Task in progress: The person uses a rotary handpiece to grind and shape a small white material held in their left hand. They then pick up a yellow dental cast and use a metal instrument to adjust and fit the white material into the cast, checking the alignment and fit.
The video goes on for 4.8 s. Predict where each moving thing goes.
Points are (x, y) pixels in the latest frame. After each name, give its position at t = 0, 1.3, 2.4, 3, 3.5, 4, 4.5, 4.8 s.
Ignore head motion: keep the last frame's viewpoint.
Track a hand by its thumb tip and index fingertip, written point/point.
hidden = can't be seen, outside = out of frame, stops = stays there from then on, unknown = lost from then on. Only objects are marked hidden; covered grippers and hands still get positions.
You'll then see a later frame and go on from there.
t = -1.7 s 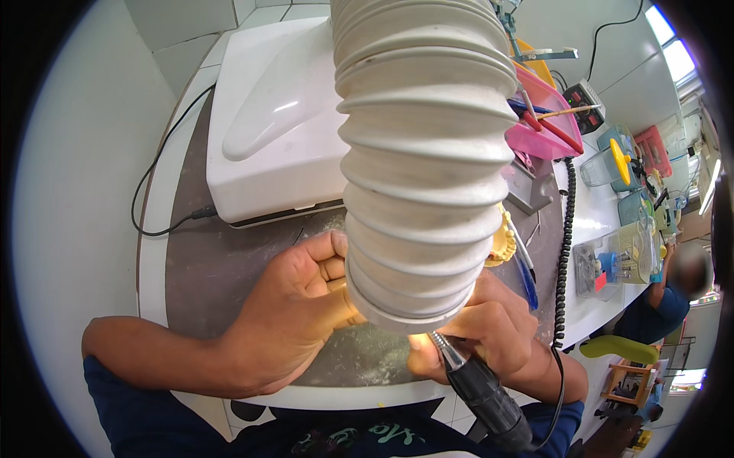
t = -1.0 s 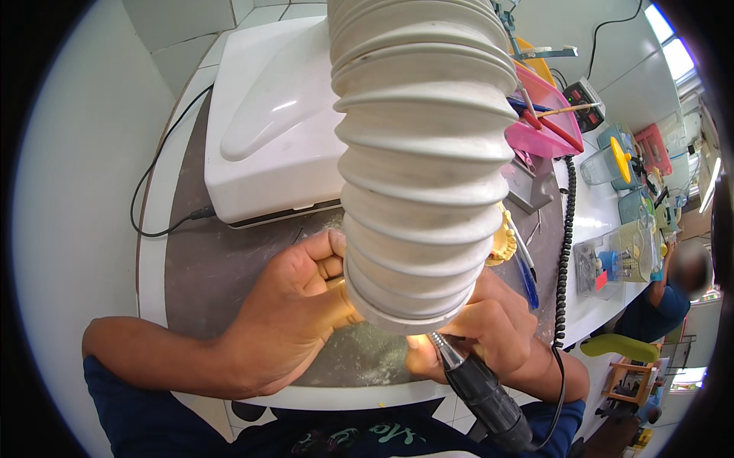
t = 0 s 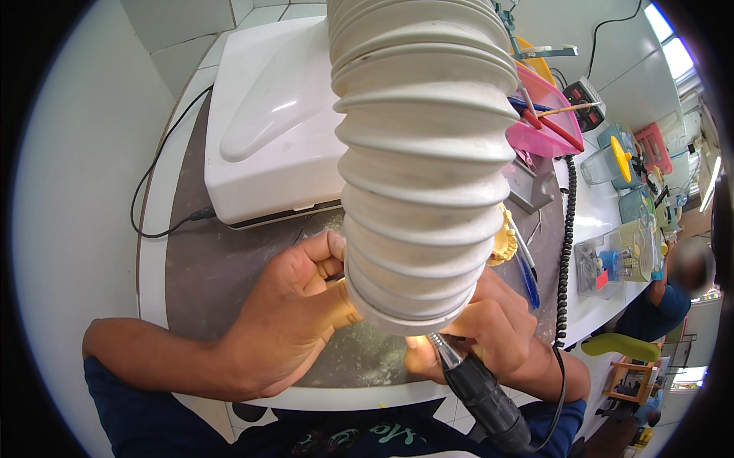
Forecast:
black and silver rotary handpiece: (481, 394) (497, 392) stops
right hand: (405, 330)/(435, 313) (423, 339)/(447, 323) (413, 344)/(434, 319) (411, 342)/(441, 322) (414, 344)/(437, 321) (408, 346)/(438, 322) (410, 345)/(438, 324) (412, 338)/(431, 317)

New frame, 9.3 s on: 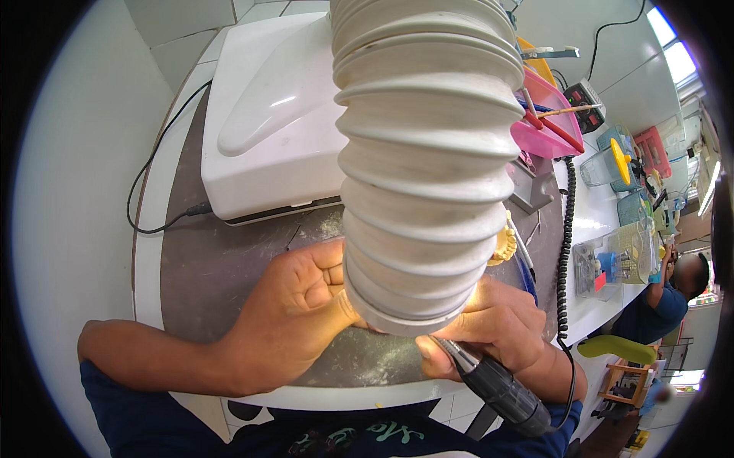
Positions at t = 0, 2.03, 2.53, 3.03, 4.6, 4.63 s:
black and silver rotary handpiece: (498, 387) (500, 359) (492, 356) (516, 382) (510, 376) (511, 376)
left hand: (378, 296)/(398, 260) (383, 322)/(387, 266) (375, 310)/(383, 271) (375, 318)/(397, 289) (380, 313)/(399, 300) (380, 313)/(399, 300)
right hand: (411, 341)/(429, 317) (416, 312)/(435, 288) (419, 295)/(427, 271) (426, 351)/(448, 324) (417, 345)/(430, 322) (418, 345)/(430, 323)

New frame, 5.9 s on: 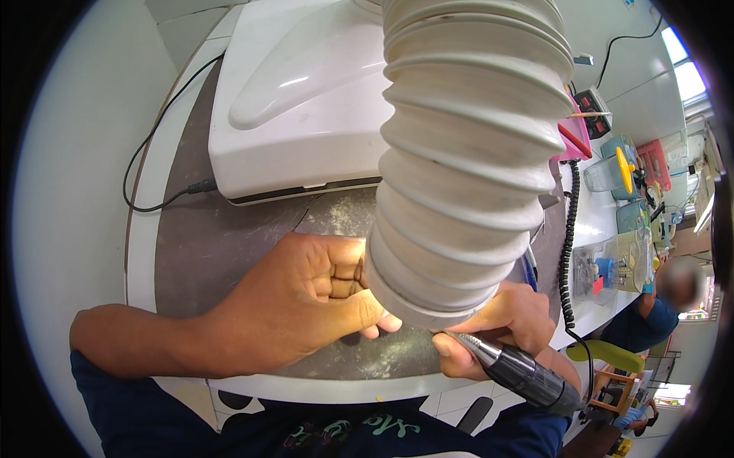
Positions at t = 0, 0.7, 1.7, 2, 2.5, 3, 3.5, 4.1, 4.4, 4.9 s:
black and silver rotary handpiece: (520, 373) (518, 373) (476, 357) (496, 351) (480, 367) (488, 366) (486, 363) (486, 363) (486, 363) (493, 361)
left hand: (389, 305)/(405, 286) (385, 308)/(407, 283) (382, 288)/(401, 254) (389, 294)/(403, 270) (408, 300)/(412, 277) (405, 294)/(412, 272) (403, 299)/(411, 268) (404, 301)/(414, 270) (406, 299)/(415, 272) (401, 296)/(410, 272)
right hand: (425, 342)/(439, 318) (428, 342)/(441, 316) (433, 294)/(449, 289) (435, 290)/(470, 294) (410, 313)/(466, 314) (427, 305)/(469, 315) (431, 304)/(467, 310) (427, 303)/(463, 310) (429, 301)/(465, 310) (431, 304)/(471, 309)

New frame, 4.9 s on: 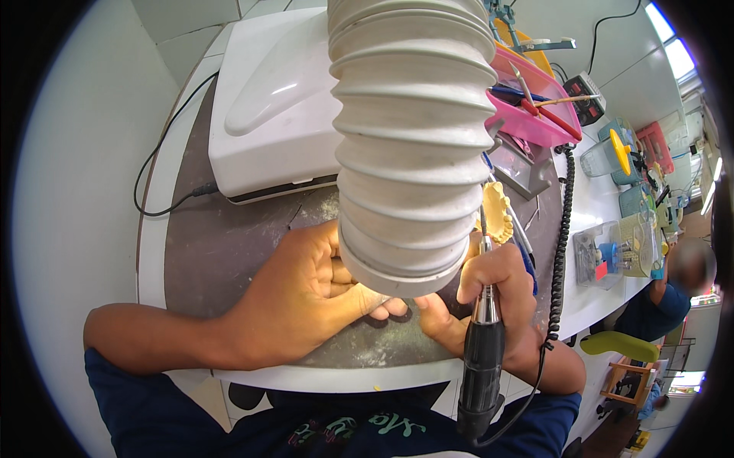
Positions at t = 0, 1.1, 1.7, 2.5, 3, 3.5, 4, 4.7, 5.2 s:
black and silver rotary handpiece: (483, 346) (486, 339) (521, 357) (500, 365) (505, 364) stops
right hand: (419, 291)/(456, 293) (419, 283)/(463, 282) (446, 310)/(440, 289) (410, 334)/(428, 308) (420, 315)/(448, 294) (419, 312)/(442, 295) (418, 308)/(440, 294) (417, 320)/(441, 296) (420, 310)/(438, 294)

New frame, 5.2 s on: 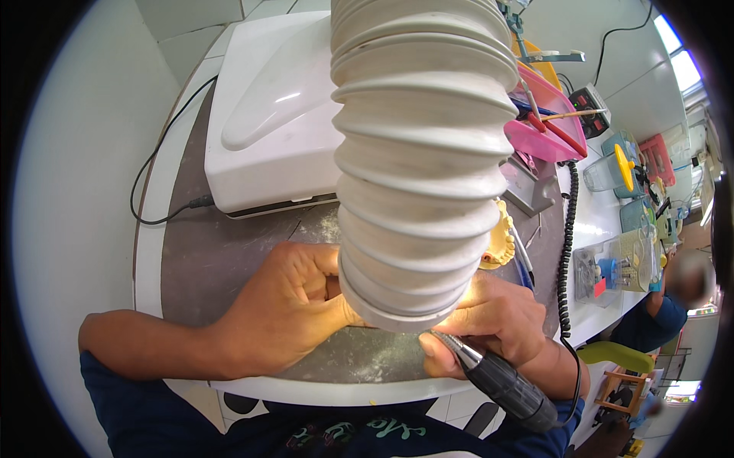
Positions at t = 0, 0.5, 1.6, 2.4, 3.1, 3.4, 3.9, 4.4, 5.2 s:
black and silver rotary handpiece: (502, 381) (502, 382) (512, 376) (508, 376) (506, 358) (506, 356) (524, 377) (514, 377) (508, 376)
left hand: (387, 304)/(400, 289) (383, 304)/(401, 287) (388, 307)/(401, 281) (392, 311)/(404, 286) (390, 311)/(400, 282) (399, 318)/(405, 280) (387, 307)/(408, 276) (386, 307)/(399, 281) (385, 307)/(401, 276)
right hand: (419, 329)/(438, 315) (417, 330)/(437, 314) (426, 335)/(453, 310) (425, 335)/(446, 312) (420, 314)/(446, 293) (423, 312)/(446, 290) (447, 332)/(449, 316) (430, 346)/(449, 325) (423, 339)/(443, 317)

